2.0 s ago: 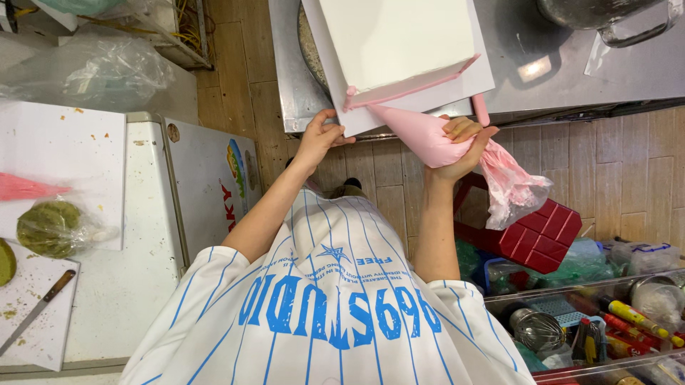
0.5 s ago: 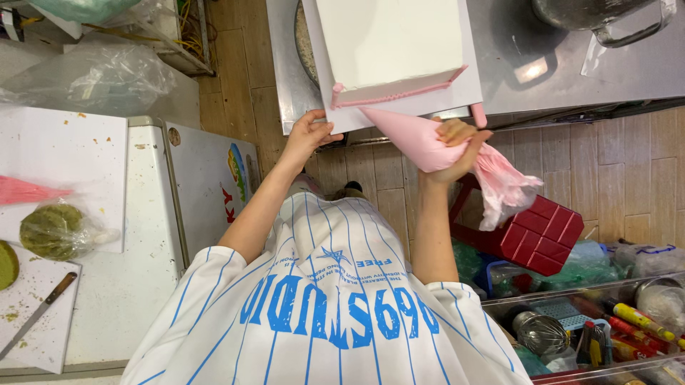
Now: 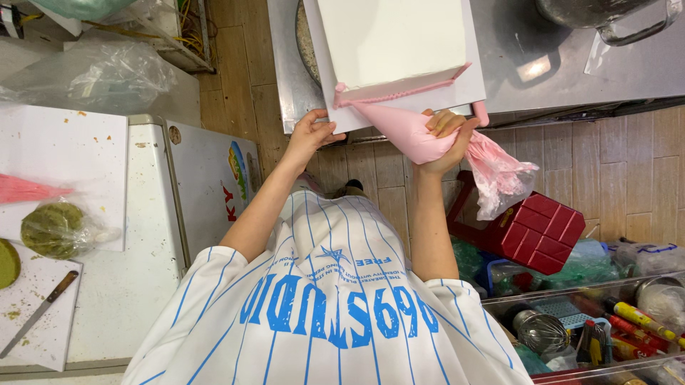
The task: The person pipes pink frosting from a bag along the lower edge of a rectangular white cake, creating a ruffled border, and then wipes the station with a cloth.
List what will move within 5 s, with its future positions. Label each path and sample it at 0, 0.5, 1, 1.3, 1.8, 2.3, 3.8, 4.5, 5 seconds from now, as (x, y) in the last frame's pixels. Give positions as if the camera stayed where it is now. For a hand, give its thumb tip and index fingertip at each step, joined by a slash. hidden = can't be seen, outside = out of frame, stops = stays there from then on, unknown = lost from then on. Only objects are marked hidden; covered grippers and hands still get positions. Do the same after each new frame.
pink frosting piping bag: (423, 137) (467, 142) (501, 153) (485, 154) (417, 137) (441, 137) (417, 135) (481, 145) (505, 153)
left hand: (332, 123)/(332, 114) (324, 121)/(323, 112) (314, 117)/(313, 108) (315, 117)/(315, 109) (332, 124)/(330, 114) (328, 124)/(328, 114) (329, 123)/(328, 114) (320, 121)/(320, 111) (316, 120)/(316, 111)
right hand: (481, 124)/(448, 136) (533, 138)/(499, 149) (576, 156)/(536, 167) (559, 156)/(520, 163) (477, 117)/(445, 135) (508, 124)/(474, 140) (477, 115)/(446, 134) (556, 139)/(521, 156) (585, 152)/(548, 170)

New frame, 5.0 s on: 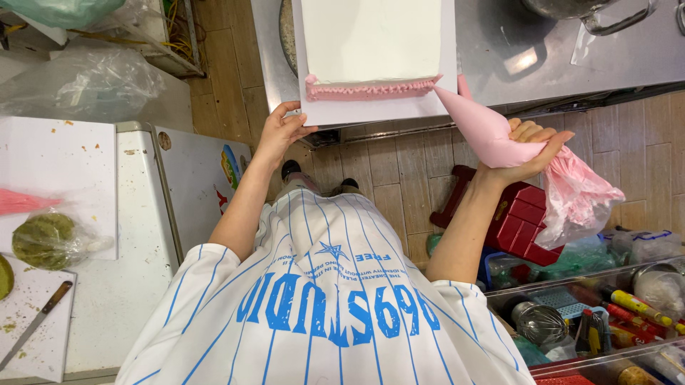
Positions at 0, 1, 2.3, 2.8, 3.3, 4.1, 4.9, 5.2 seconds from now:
pink frosting piping bag: (492, 139) (433, 124) (399, 121) (437, 124) (488, 135) (498, 173) (412, 141) (403, 134)
left hand: (302, 113)/(302, 105) (309, 114)/(308, 104) (306, 114)/(306, 104) (303, 113)/(302, 102) (300, 112)/(299, 102) (295, 112)/(293, 99) (318, 126)/(319, 119) (316, 125)/(318, 117)
right hand: (571, 134)/(535, 154) (502, 104)/(471, 126) (455, 95)/(429, 120) (505, 102)/(475, 126) (566, 124)/(531, 146) (560, 162)/(554, 139) (477, 129)/(442, 146) (464, 118)/(432, 138)

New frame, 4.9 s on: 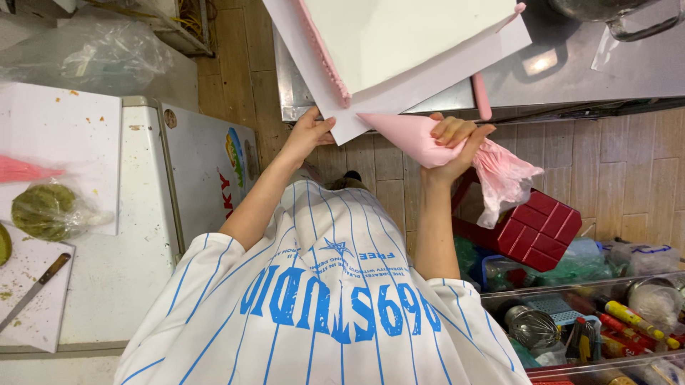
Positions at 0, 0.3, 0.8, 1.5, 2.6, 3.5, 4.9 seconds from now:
pink frosting piping bag: (428, 141) (420, 134) (451, 126) (505, 130) (495, 148) (438, 126) (531, 137)
left hand: (331, 119)/(333, 111) (330, 118)/(332, 109) (322, 115)/(324, 109) (297, 100)/(299, 97) (302, 104)/(306, 103) (335, 122)/(337, 115) (284, 92)/(290, 89)
right hand: (496, 134)/(458, 149) (485, 122)/(449, 140) (524, 119)/(484, 135) (588, 135)/(544, 149) (537, 157)/(546, 135) (499, 121)/(462, 126) (603, 159)/(564, 160)

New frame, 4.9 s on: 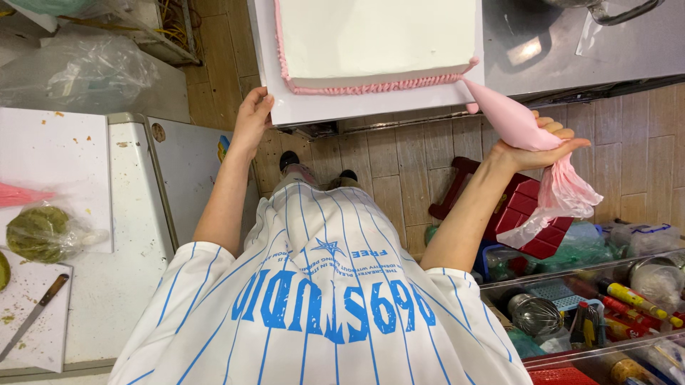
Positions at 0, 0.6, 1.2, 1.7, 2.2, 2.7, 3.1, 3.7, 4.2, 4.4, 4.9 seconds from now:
pink frosting piping bag: (519, 126) (429, 121) (440, 114) (493, 120) (522, 133) (455, 123) (415, 115) (468, 116) (514, 126) (524, 129) (448, 125)
left hand: (270, 96)/(275, 92) (298, 114)/(300, 107) (304, 117)/(304, 106) (279, 102)/(282, 95) (267, 93)/(273, 88) (288, 110)/(287, 100) (309, 120)/(310, 110) (290, 110)/(291, 101) (274, 99)/(276, 90) (271, 97)/(274, 89) (288, 109)/(289, 101)
right hand: (592, 144)/(553, 147) (491, 110)/(457, 122) (505, 101)/(471, 115) (567, 123)/(529, 133) (596, 146)/(558, 155) (524, 118)/(485, 130) (478, 93)/(445, 111) (544, 110)/(506, 125) (593, 136)/(553, 146) (603, 141)/(564, 150) (520, 114)/(481, 127)

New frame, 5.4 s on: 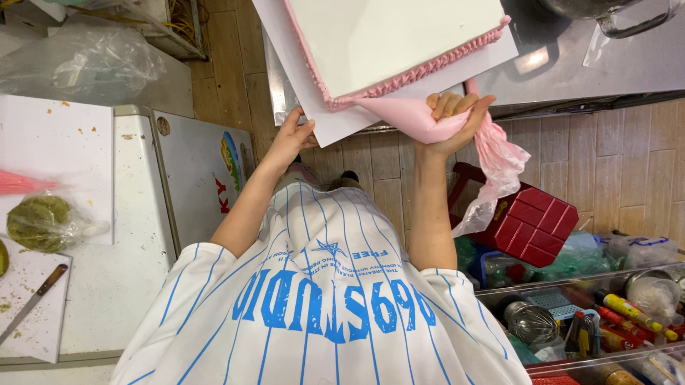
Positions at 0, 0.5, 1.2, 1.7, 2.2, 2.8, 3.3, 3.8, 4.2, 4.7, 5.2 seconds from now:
pink frosting piping bag: (428, 122) (477, 122) (526, 136) (461, 130) (426, 123) (462, 120) (495, 127) (532, 136) (578, 159) (517, 159) (515, 163)
rectangular white cake on board: (390, 29) (392, 34) (383, 36) (393, 32) (390, 32) (397, 35) (391, 36) (389, 37) (381, 38) stops
left hand: (312, 121)/(314, 111) (294, 108)/(296, 99) (273, 94)/(276, 85) (299, 112)/(299, 101) (318, 124)/(321, 116) (302, 114)/(303, 106) (284, 100)/(286, 90) (279, 98)/(281, 87) (257, 89)/(260, 83) (346, 143)/(352, 142) (362, 147)/(368, 147)
right hand: (498, 103)/(463, 118) (556, 118)/(519, 133) (610, 147)/(571, 158) (537, 124)/(497, 138) (499, 98)/(463, 117) (543, 104)/(507, 119) (583, 124)/(542, 139) (623, 145)/(579, 156) (667, 185)/(621, 175) (567, 163)/(560, 159) (583, 176)/(542, 134)

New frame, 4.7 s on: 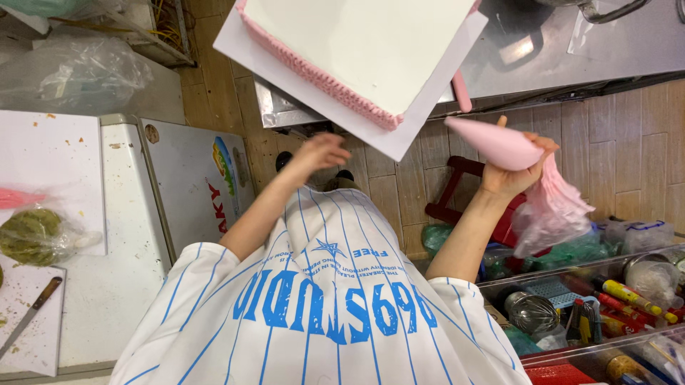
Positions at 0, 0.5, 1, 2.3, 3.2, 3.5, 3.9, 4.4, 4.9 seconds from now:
pink frosting piping bag: (507, 148) (505, 151) (433, 135) (472, 106) (453, 142) (414, 128) (391, 125) (438, 117) (477, 114)
left hand: (337, 140)/(343, 139) (353, 143)/(359, 143) (340, 125)/(344, 122) (323, 121)/(329, 121) (311, 119)/(317, 117) (309, 118)/(315, 117) (312, 119)/(318, 116) (306, 117)/(312, 114) (300, 114)/(307, 115)
right hand: (557, 149)/(550, 146) (572, 161)/(530, 120) (485, 123)/(451, 138) (533, 107)/(496, 111) (479, 143)/(482, 124) (461, 115)/(430, 126) (436, 110)/(406, 125) (495, 116)/(459, 121) (538, 123)/(501, 122)

